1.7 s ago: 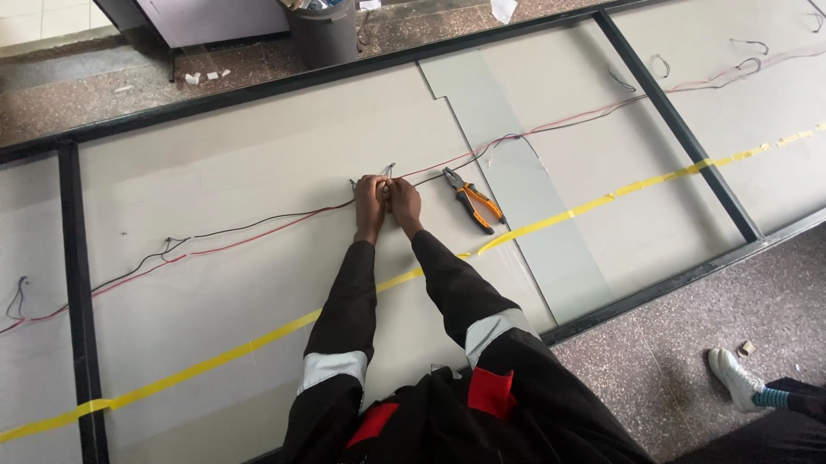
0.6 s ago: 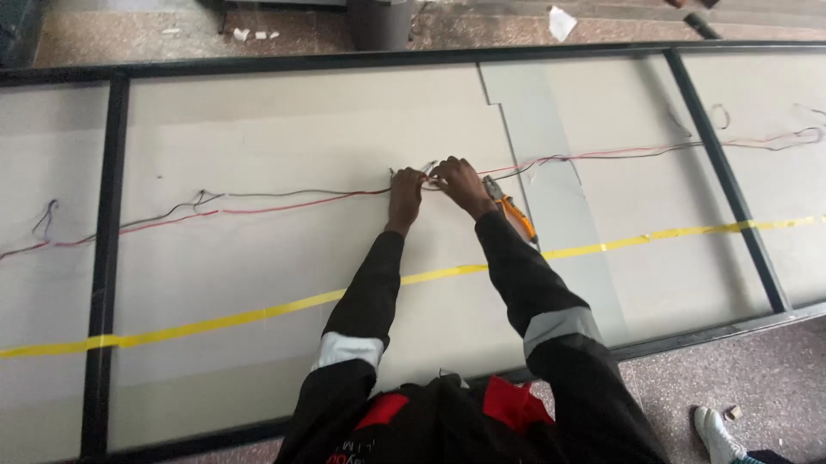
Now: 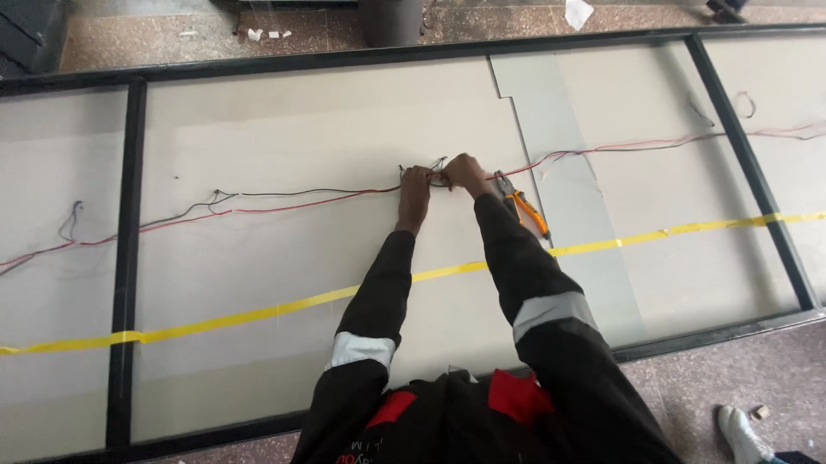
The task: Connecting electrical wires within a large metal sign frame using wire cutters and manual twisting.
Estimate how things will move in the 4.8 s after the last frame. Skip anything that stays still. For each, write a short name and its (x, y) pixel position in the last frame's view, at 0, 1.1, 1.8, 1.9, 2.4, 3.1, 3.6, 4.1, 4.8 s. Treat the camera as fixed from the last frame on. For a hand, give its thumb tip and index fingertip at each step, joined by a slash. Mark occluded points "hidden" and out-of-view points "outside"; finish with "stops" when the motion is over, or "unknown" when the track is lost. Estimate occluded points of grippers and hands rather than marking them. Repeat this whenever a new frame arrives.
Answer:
long red wire: (432, 183) (434, 182) (434, 183) (434, 183) (439, 180) (436, 179) (437, 182) (438, 182) (461, 179)
left hand: (436, 172)/(434, 173) (432, 171)/(433, 172) (432, 174)/(433, 174) (432, 175)/(434, 174) (435, 171)/(432, 172) (432, 171)/(434, 171) (431, 173)/(434, 172) (431, 177)/(432, 168) (396, 215)/(403, 215)
right hand: (444, 168)/(445, 175) (444, 180)/(434, 162) (437, 171)/(439, 174) (440, 169)/(439, 174) (446, 164)/(446, 163) (438, 179)/(438, 174) (439, 178)/(439, 177) (443, 169)/(439, 178) (440, 220)/(437, 211)

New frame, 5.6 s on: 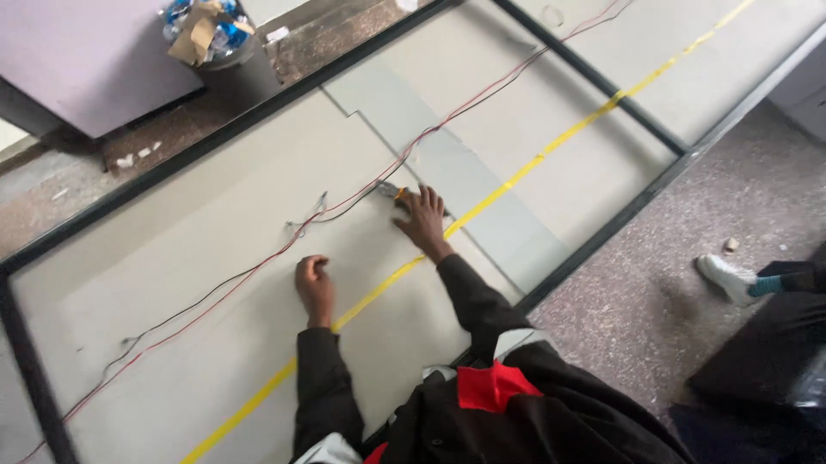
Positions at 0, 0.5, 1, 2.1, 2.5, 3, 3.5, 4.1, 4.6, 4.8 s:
orange and black pliers: (408, 200) (411, 210) (450, 165) (452, 161) (470, 165) (455, 175) (440, 165) (432, 147) (436, 141) (475, 150)
long red wire: (361, 192) (364, 185) (363, 161) (412, 131) (436, 126) stops
long black wire: (361, 200) (361, 200) (361, 200) (361, 200) (400, 160) (408, 155) (414, 158) (402, 163) (404, 162) (413, 154)
left hand: (317, 262)/(325, 258) (371, 180)/(367, 174) (372, 157)/(370, 159) (404, 144)/(399, 154) (402, 157)/(402, 160) (410, 153)/(407, 156) (415, 156)/(419, 162) (378, 174)/(392, 165) (376, 167)/(392, 163) (385, 151)/(396, 154)
right hand: (391, 223)/(401, 197) (401, 210)/(409, 218) (449, 181)/(438, 173) (446, 177)/(433, 170) (457, 173)/(454, 183) (439, 192)/(436, 189) (424, 176)/(428, 179) (422, 144)/(427, 144) (431, 148)/(438, 148) (459, 158)/(471, 151)

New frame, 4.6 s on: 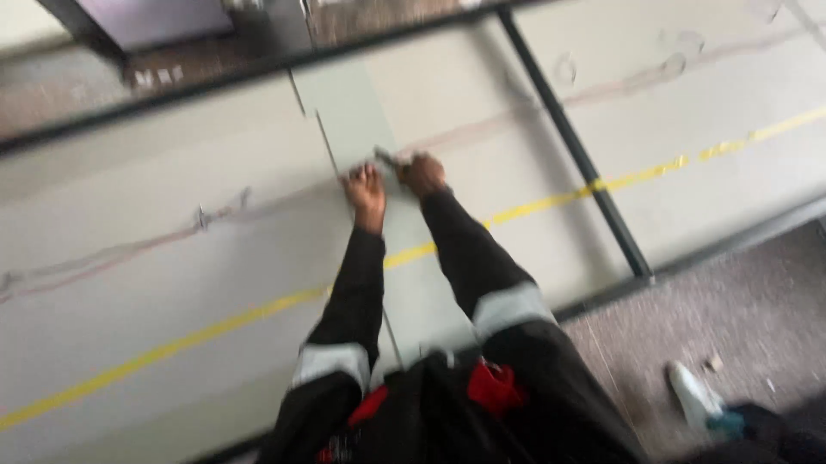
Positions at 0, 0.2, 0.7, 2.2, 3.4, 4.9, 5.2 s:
orange and black pliers: (403, 168) (440, 191) (471, 192) stops
long black wire: (368, 178) (374, 171) (376, 141) (362, 151) (372, 155) (380, 165) (378, 162)
left hand: (338, 174)/(354, 176) (347, 162)/(358, 168) (372, 144)/(367, 146) (376, 164)/(376, 167) (385, 166)/(389, 169) stops
right hand: (404, 171)/(413, 173) (428, 191)/(445, 187) (382, 173)/(378, 156) (385, 163)/(388, 160) (395, 156)/(398, 154) (386, 181)/(393, 182) (391, 162)/(398, 166)

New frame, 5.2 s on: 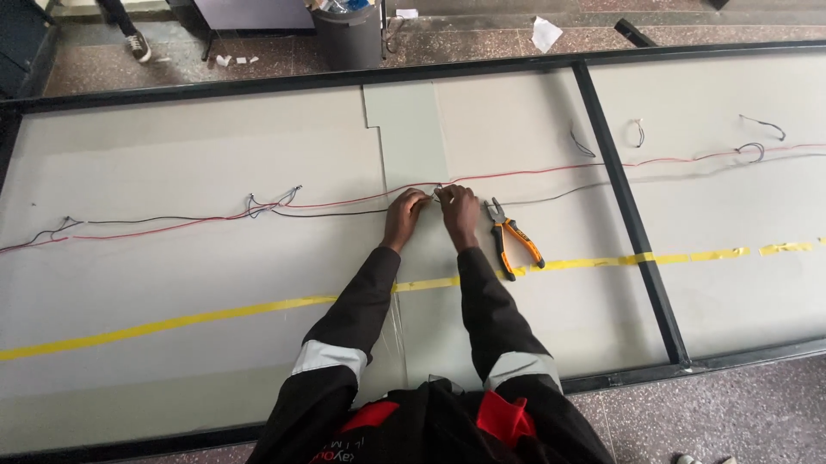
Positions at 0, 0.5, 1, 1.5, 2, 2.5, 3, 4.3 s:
right hand: (437, 190)/(442, 195) (441, 186)/(444, 189) (436, 196)/(437, 200) (439, 190)/(436, 193) (422, 208)/(432, 200) (432, 189)/(435, 193) (440, 184)/(436, 186) (429, 190)/(428, 189)

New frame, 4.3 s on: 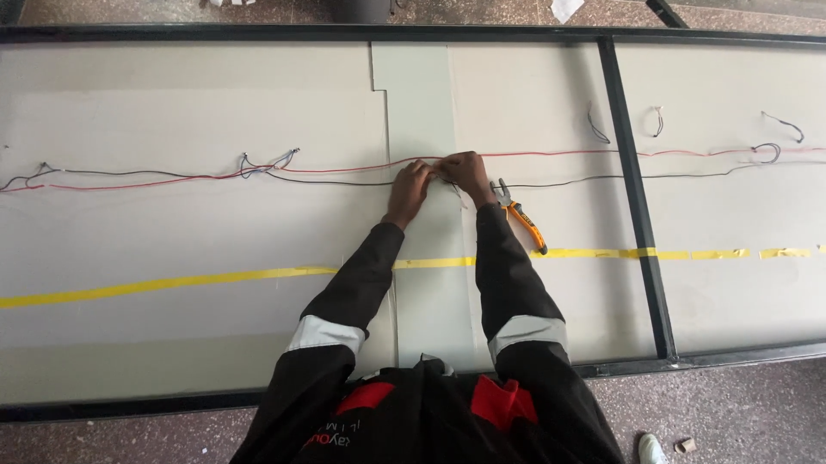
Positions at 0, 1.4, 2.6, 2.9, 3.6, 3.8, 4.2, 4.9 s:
right hand: (439, 160)/(438, 159) (444, 163)/(442, 167) (434, 184)/(434, 187) (440, 176)/(440, 178) (438, 172)/(439, 168) (450, 168)/(447, 176) (446, 172)/(449, 170) (445, 180)/(447, 174)

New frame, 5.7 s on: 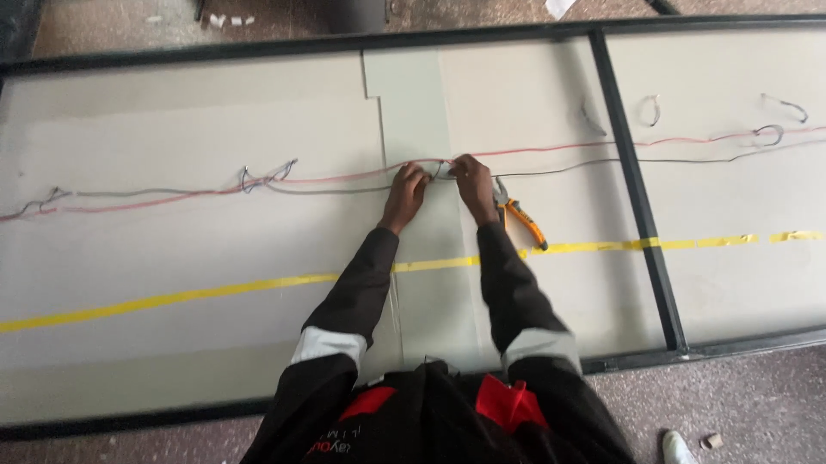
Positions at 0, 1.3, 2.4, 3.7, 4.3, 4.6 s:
orange and black pliers: (516, 213) (460, 196) (449, 190) (450, 159) (448, 166) (491, 219)
left hand: (428, 173)/(431, 177) (423, 145)/(421, 148) (432, 145)/(428, 147) (393, 148)/(406, 135) (386, 154)/(397, 151) (395, 137)/(405, 137)
right hand: (454, 166)/(450, 165) (450, 185)/(448, 190) (443, 175)/(440, 181) (451, 163)/(459, 161) (451, 163)/(457, 168) (479, 218)/(493, 213)

